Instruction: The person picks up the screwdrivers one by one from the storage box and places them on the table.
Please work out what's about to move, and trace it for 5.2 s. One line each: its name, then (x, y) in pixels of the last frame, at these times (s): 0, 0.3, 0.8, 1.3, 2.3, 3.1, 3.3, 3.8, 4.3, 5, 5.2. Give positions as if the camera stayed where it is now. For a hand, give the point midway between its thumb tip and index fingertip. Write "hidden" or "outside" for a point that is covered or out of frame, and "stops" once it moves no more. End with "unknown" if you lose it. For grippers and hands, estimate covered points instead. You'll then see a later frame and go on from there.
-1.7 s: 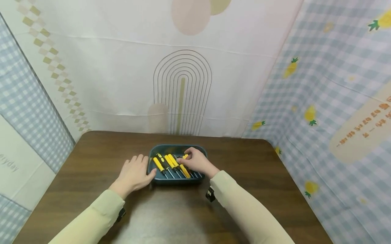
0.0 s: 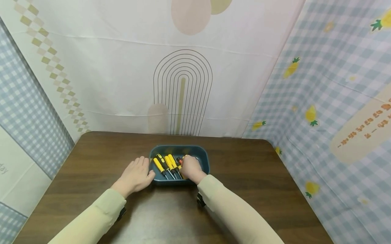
small yellow-handled screwdriver: (180, 167) (180, 168) (180, 167) (185, 158) (214, 149) (220, 162) stops
right hand: (183, 170) (183, 168) (183, 170) (187, 162) (214, 149) (222, 162) (222, 164) (221, 166) (221, 166) (222, 163) (222, 158)

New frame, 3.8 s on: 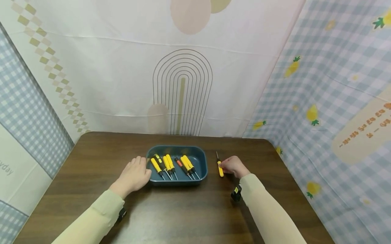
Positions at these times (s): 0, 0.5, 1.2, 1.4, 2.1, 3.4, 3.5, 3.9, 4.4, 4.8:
right hand: (221, 166) (222, 166) (223, 163) (222, 158) (209, 149) (184, 159) (183, 161) (182, 164) (182, 167) (182, 168)

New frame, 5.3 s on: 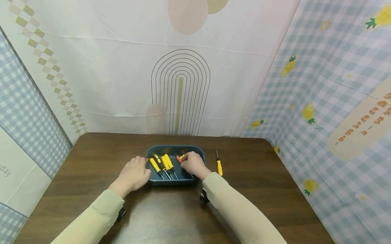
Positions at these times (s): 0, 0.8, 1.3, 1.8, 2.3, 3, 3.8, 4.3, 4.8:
red and black screwdriver: (181, 163) (199, 150) (215, 151) (221, 155) (222, 159) (223, 161) stops
right hand: (183, 163) (200, 148) (216, 150) (222, 153) (224, 157) (224, 160) (223, 160) (224, 154) (214, 146)

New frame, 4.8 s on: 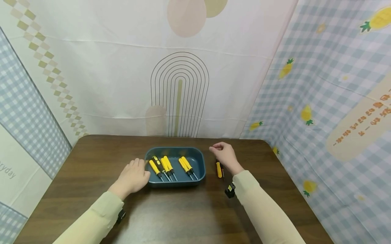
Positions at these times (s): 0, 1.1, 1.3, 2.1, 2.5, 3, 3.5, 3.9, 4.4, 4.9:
yellow and black screwdriver: (186, 168) (186, 168) (186, 168) (181, 169) (181, 169) (180, 168) (181, 163) (183, 157) (196, 150) (214, 152)
right hand: (213, 148) (184, 158) (184, 160) (182, 166) (182, 168) (181, 169) (182, 162) (184, 154) (197, 146) (214, 147)

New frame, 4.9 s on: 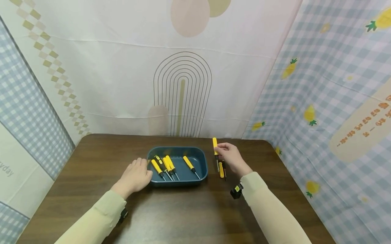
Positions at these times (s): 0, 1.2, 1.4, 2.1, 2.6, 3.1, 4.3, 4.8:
yellow and black screwdriver: (216, 152) (227, 162) (228, 162) stops
right hand: (217, 147) (229, 158) (229, 159) (229, 162) (229, 162) (228, 161) (226, 150) (215, 146)

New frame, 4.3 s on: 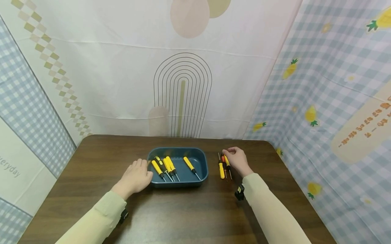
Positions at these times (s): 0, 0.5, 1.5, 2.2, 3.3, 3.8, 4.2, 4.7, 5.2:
yellow and black screwdriver: (191, 167) (191, 167) (191, 167) (190, 166) (186, 163) (197, 153) (214, 155) (228, 158) (234, 164)
right hand: (227, 150) (215, 146) (190, 155) (188, 161) (186, 160) (198, 149) (215, 150) (228, 153) (234, 160)

